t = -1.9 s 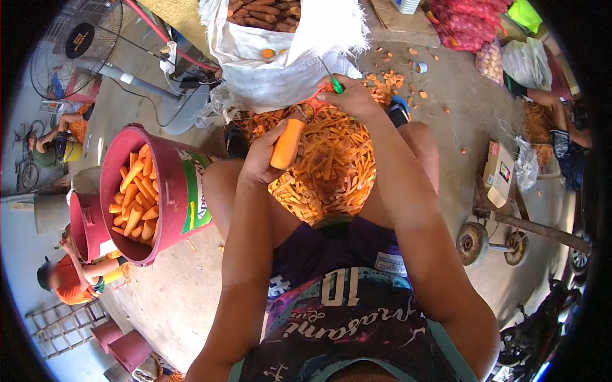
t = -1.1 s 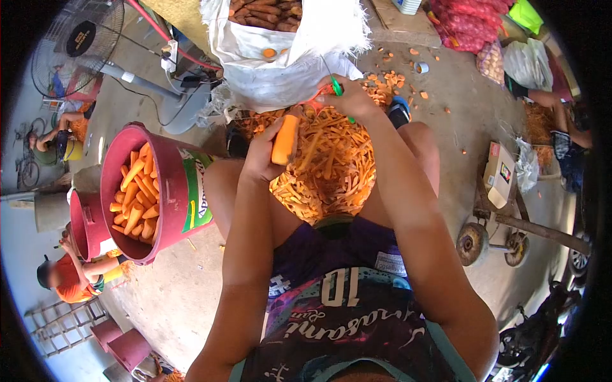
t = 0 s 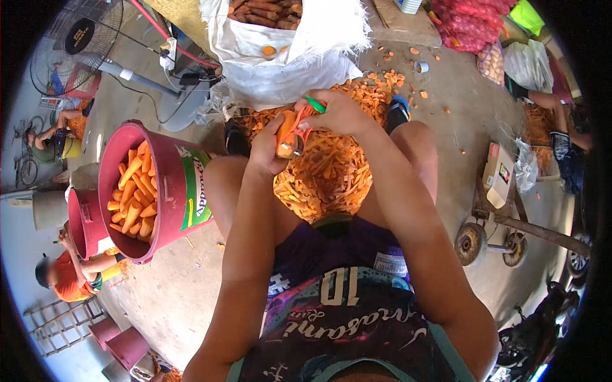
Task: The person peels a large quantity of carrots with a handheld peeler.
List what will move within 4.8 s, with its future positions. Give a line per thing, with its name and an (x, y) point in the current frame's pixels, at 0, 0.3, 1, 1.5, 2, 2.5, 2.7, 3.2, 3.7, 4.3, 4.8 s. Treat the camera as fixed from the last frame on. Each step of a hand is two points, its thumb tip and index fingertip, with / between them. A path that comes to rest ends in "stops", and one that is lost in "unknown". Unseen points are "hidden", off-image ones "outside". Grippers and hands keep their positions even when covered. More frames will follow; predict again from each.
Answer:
orange carrot: (286, 135) (285, 139) (288, 142) (285, 136) (274, 139) (286, 143) (280, 141) (291, 151) (287, 124) (231, 124) hidden
orange-red handheld peeler: (300, 125) (313, 99) (314, 102) (300, 126) (299, 116) (304, 114) (313, 100) (323, 99) (303, 135) (316, 137) (321, 108)
green-handled knife: (315, 104) (337, 83) (335, 86) (314, 106) (319, 97) (322, 97) (329, 84) (336, 82) (306, 115) (319, 113) (331, 88)
left hand: (279, 114)/(293, 115) (280, 117)/(295, 119) (285, 118)/(299, 122) (281, 114)/(295, 114) (268, 117)/(284, 114) (282, 118)/(296, 117) (273, 118)/(288, 119) (281, 120)/(300, 125) (288, 117)/(294, 119) (204, 134)/(224, 115) (183, 47)/(192, 44)
right hand: (303, 123)/(303, 106) (316, 101)/(321, 89) (317, 103)/(322, 88) (304, 128)/(304, 106) (303, 118)/(307, 100) (311, 115)/(316, 97) (316, 104)/(326, 89) (328, 100)/(335, 85) (311, 124)/(309, 114) (325, 121)/(329, 118) (328, 95)/(335, 91)

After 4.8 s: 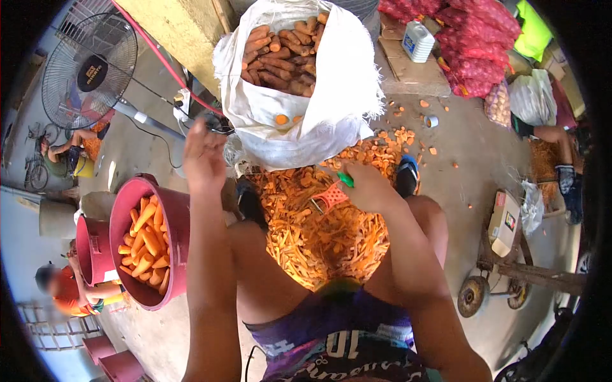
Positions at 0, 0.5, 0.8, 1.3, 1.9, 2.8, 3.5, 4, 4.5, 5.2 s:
thick orange carrot: hidden hidden hidden (276, 35) (279, 209) (290, 217) (305, 226) (298, 229) (304, 229) (306, 235)
orange-red handheld peeler: (331, 198) (334, 160) (334, 144) (336, 162) (306, 224) (332, 204) (316, 214) (337, 182) (326, 200) (333, 193)
green-handled knife: (342, 177) (333, 155) (335, 139) (336, 154) (309, 209) (349, 185) (335, 194) (356, 169) (345, 187) (354, 179)
left hand: (194, 129)/(203, 123) (292, 58)/(288, 51) (288, 56)/(286, 43) (266, 37)/(261, 39) (293, 216)/(290, 206) (282, 201)/(283, 184) (300, 204)/(308, 195) (292, 211)/(304, 205) (298, 210)/(311, 202) (301, 214)/(314, 211)
right hand: (339, 185)/(346, 179) (346, 155)/(344, 153) (348, 140)/(344, 138) (349, 159)/(345, 154) (316, 217)/(315, 205) (336, 211)/(339, 193) (324, 214)/(330, 186) (336, 193)/(347, 167) (331, 207)/(339, 182) (337, 199)/(347, 174)

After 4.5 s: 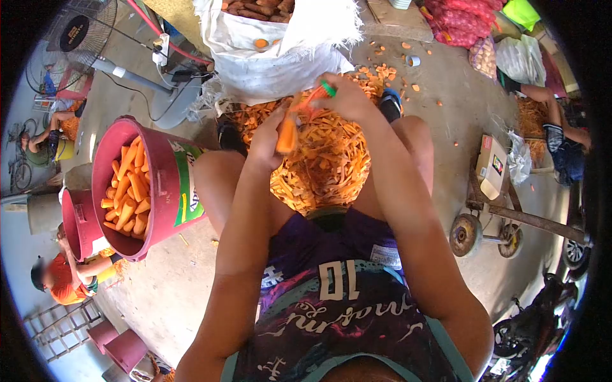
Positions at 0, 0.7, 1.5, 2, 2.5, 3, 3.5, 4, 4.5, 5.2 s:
orange-red handheld peeler: (308, 101) (315, 96) (298, 121) (318, 92) (304, 109) (294, 124) (314, 98) (294, 123) (319, 92) (318, 91)
green-handled knife: (327, 88) (335, 82) (311, 105) (339, 79) (321, 94) (307, 106) (335, 85) (310, 103) (333, 75) (338, 80)
left hand: (280, 112)/(293, 107) (283, 114)/(297, 113) (270, 112)/(283, 112) (284, 116)/(298, 119) (281, 113)/(295, 113) (273, 112)/(286, 108) (281, 118)/(295, 122) (273, 112)/(287, 109) (276, 114)/(292, 115) (279, 115)/(293, 118)
right hand: (314, 106)/(321, 85) (319, 100)/(328, 79) (301, 126)/(303, 97) (320, 99)/(329, 81) (307, 114)/(311, 93) (298, 126)/(300, 103) (317, 100)/(324, 85) (297, 122)/(299, 101) (317, 95)/(327, 79) (315, 95)/(322, 80)

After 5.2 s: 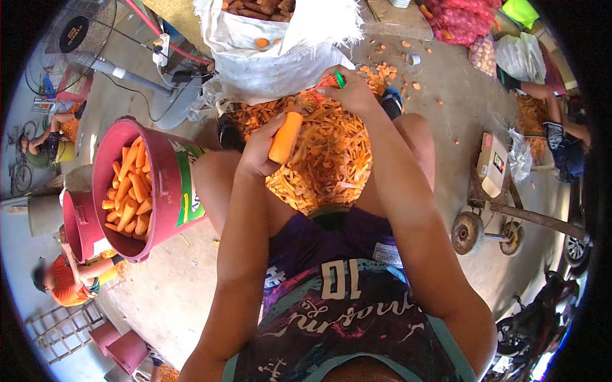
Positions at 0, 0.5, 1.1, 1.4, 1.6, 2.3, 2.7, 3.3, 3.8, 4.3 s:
thick orange carrot: (285, 138) (280, 130) (279, 129) (287, 138) (275, 131) (281, 139) (285, 119) (286, 119) hidden hidden
orange-red handheld peeler: (320, 90) (294, 125) (293, 123) (314, 92) (300, 104) (318, 91) (307, 116) (321, 124) (326, 68) (323, 66)
green-handled knife: (339, 78) (308, 104) (307, 104) (330, 77) (321, 91) (333, 78) (315, 96) (322, 104) (334, 48) (318, 59)
left hand: (281, 114)/(296, 116) (275, 109)/(291, 106) (274, 109)/(289, 107) (281, 113)/(297, 115) (268, 111)/(285, 113) (278, 114)/(294, 121) (268, 100)/(291, 105) (283, 118)/(285, 109) (109, 126)/(122, 100) outside
right hand: (317, 93)/(324, 79) (295, 124)/(296, 101) (293, 126)/(294, 101) (310, 99)/(318, 86) (303, 106)/(310, 91) (319, 94)/(327, 82) (315, 104)/(316, 94) (328, 112)/(326, 106) (337, 56)/(334, 53) (334, 57)/(328, 55)

